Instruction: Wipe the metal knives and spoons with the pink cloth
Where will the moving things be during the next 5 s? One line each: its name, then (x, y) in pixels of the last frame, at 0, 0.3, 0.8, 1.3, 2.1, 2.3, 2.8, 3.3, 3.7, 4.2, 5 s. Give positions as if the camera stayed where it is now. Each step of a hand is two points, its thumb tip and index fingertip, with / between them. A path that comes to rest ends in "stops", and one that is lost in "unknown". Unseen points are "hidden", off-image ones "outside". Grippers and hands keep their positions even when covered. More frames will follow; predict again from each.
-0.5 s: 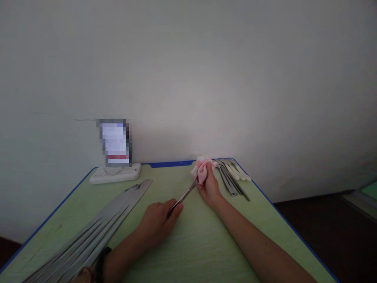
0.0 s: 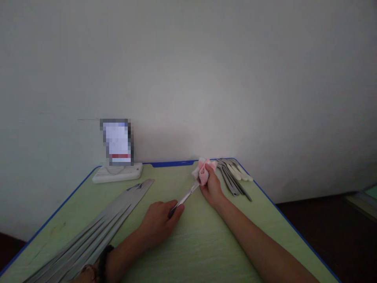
right hand: (204, 163)/(202, 165) (205, 161)/(201, 167) (204, 164)/(204, 166) (209, 161)/(206, 163) (209, 163)/(205, 163) (205, 163)/(202, 163) (207, 160)/(201, 163) (206, 162)/(202, 163) (205, 162)/(200, 163) (203, 161)/(196, 164) (201, 162)/(194, 168)

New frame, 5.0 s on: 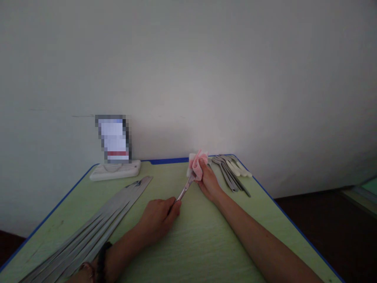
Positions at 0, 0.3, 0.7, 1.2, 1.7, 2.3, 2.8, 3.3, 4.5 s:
left hand: (178, 201)/(175, 215) (179, 201)/(175, 215) (178, 201)/(181, 195) (178, 201)/(184, 193) (177, 200)/(184, 190) (179, 202)/(185, 195) (178, 207)/(185, 200) (179, 211)/(184, 214) (172, 212)/(187, 209)
right hand: (200, 159)/(193, 164) (199, 159)/(193, 164) (198, 159)/(192, 166) (198, 159)/(190, 165) (203, 157)/(195, 165) (199, 159)/(195, 161) (198, 159)/(193, 162) (200, 158)/(194, 164) (193, 163)/(191, 166)

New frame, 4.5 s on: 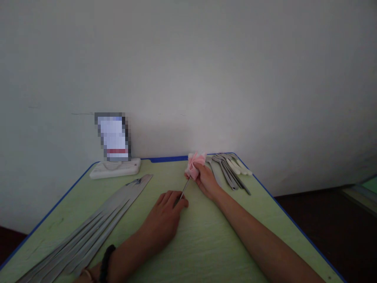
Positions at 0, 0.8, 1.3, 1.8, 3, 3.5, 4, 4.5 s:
metal table knife: (184, 189) (185, 188) (191, 190) (193, 186) (185, 171) (182, 171) (183, 170) (185, 166)
pink and white cloth: (196, 165) (196, 165) (199, 163) (201, 162) (182, 173) stops
left hand: (172, 210)/(187, 207) (177, 209)/(187, 207) (190, 227)/(194, 222) (188, 218)/(183, 204) (181, 194)/(179, 206) (180, 193)/(178, 205) (181, 188)/(181, 201) (180, 189)/(181, 203)
right hand: (193, 161)/(191, 164) (193, 159)/(189, 163) (198, 158)/(193, 161) (201, 155)/(196, 160) (181, 171)/(179, 182) (174, 176)/(176, 183) (179, 173)/(177, 184) (181, 175)/(176, 185)

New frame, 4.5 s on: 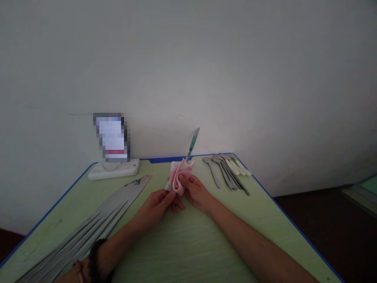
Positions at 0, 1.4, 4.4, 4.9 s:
metal table knife: (184, 167) (182, 175) (186, 190) (187, 192)
pink and white cloth: (180, 175) (180, 175) hidden (204, 165)
left hand: (179, 189)/(180, 204) (180, 194)/(174, 210) (181, 208)/(167, 220) (181, 209)/(167, 221)

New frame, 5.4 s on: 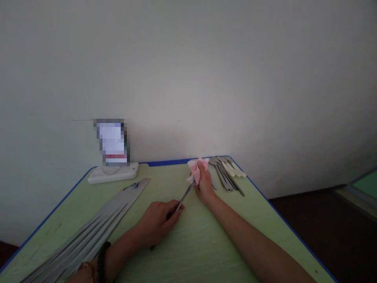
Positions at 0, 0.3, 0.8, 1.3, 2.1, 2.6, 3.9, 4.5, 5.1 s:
metal table knife: (179, 205) (178, 206) (177, 205) (177, 206) (175, 196) (176, 196) (176, 196) (176, 196) (177, 199)
pink and white cloth: (199, 170) (198, 171) (197, 170) (194, 170) (189, 171) (191, 165) (191, 166) (187, 169) (194, 167)
left hand: (180, 209)/(183, 212) (181, 210)/(186, 212) (180, 208)/(186, 208) (181, 206)/(185, 213) (177, 197)/(181, 208) (178, 198)/(181, 209) (177, 198)/(181, 202) (177, 199)/(180, 203) (179, 201)/(180, 207)

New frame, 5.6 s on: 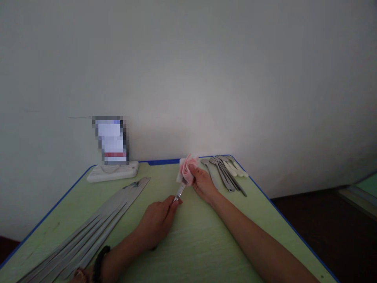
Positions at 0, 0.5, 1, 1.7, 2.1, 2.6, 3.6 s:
metal table knife: (177, 198) (180, 204) (177, 192) (180, 193) (180, 176) (186, 187) (179, 194)
pink and white cloth: (188, 169) (200, 166) (186, 172) (184, 174) (177, 178) (188, 171) (186, 171)
left hand: (176, 200)/(180, 205) (181, 212)/(187, 206) (178, 201)/(176, 212) (180, 204)/(176, 218) (176, 197)/(173, 212) (181, 212)/(175, 227) (181, 200)/(175, 218)
right hand: (190, 165)/(186, 170) (200, 159)/(198, 160) (190, 165)/(185, 172) (187, 167)/(181, 177) (179, 174)/(178, 186) (189, 165)/(185, 173) (188, 165)/(184, 175)

